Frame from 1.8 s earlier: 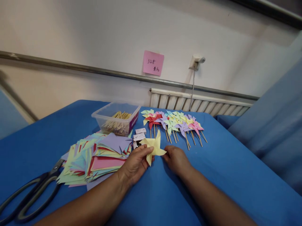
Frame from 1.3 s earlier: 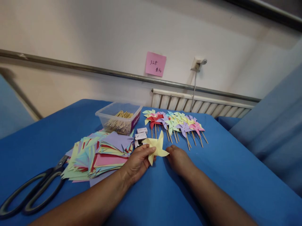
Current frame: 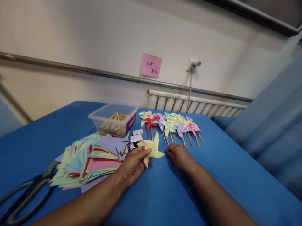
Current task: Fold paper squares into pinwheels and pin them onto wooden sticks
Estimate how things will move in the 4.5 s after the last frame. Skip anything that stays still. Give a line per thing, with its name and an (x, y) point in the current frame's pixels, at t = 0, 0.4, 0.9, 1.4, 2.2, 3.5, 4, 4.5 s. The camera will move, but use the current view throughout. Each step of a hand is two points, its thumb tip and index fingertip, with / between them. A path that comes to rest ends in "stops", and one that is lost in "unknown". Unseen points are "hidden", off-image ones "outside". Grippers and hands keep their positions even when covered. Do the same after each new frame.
left hand: (153, 151)/(152, 149) (153, 151)/(152, 149) (153, 150)/(151, 149) (153, 151)/(153, 150) (153, 151)/(153, 150) (154, 152)/(152, 154) (154, 151)/(150, 155) (154, 151)/(149, 155)

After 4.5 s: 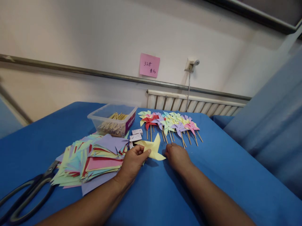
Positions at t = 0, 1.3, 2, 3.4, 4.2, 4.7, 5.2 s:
right hand: (167, 153)/(167, 152) (169, 152)/(167, 152) (167, 152)/(166, 153) (163, 144)/(165, 147) (167, 148)/(165, 148) (162, 149)/(163, 150) (162, 150)/(163, 153)

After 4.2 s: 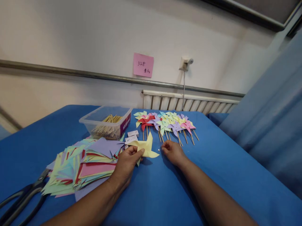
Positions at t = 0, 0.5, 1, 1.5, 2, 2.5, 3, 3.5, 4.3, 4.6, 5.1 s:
small metal pin: (159, 149) hidden hidden hidden hidden hidden hidden hidden hidden hidden (151, 155)
left hand: (146, 149)/(143, 153) (146, 150)/(143, 153) (146, 150)/(143, 154) (147, 150)/(143, 155) (147, 150)/(144, 155) (147, 150)/(143, 155) (147, 151)/(144, 154) (148, 151)/(144, 154) (147, 151)/(143, 155) (147, 151)/(143, 155) (151, 154)/(147, 157)
right hand: (164, 149)/(162, 149) (159, 150)/(160, 151) (159, 152)/(160, 154) (162, 151)/(163, 152) (163, 152)/(165, 153) (165, 154)/(164, 155) (167, 155)/(166, 155) (169, 156)/(165, 156) (168, 155)/(168, 156) (168, 153)/(167, 155) (154, 157)/(152, 158)

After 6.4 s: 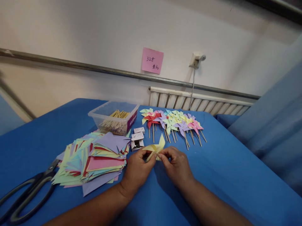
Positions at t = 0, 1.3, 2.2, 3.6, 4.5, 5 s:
right hand: (161, 155)/(159, 158) (159, 156)/(157, 152) (159, 157)/(157, 153) (159, 157)/(159, 156) (160, 157)/(159, 155) (159, 157)/(158, 150)

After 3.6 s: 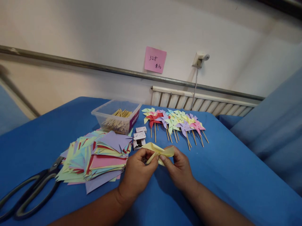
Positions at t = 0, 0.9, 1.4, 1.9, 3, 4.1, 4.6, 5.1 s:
yellow paper pinwheel: (159, 153) (160, 152) (160, 151) (161, 146) (154, 150) (156, 161) (158, 163) (159, 165)
left hand: (158, 157)/(156, 157) (159, 157)/(157, 157) (159, 157)/(158, 155) (158, 155)/(157, 148) (154, 150)/(154, 151) (159, 157)/(155, 159) unknown
right hand: (162, 157)/(161, 155) (162, 157)/(162, 155) (162, 157)/(160, 149) (169, 153)/(165, 151) (161, 160)/(156, 157) (152, 136)/(148, 134) (110, 119)/(112, 117) (108, 108)/(112, 106)

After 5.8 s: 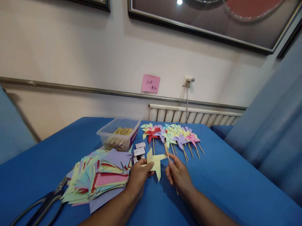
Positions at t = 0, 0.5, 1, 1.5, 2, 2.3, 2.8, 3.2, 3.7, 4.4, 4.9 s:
wooden stick: (171, 169) (170, 187) (170, 189) (170, 189) (170, 190) (170, 189) (170, 189) (170, 187) (165, 177) (164, 175) (164, 174)
right hand: (168, 160)/(165, 157) (160, 170)/(159, 172) (161, 169)/(162, 174) (161, 169)/(162, 174) (160, 171)/(163, 176) (160, 172)/(163, 175) (159, 172)/(163, 176) (160, 171)/(162, 167) (164, 172)/(158, 165) stops

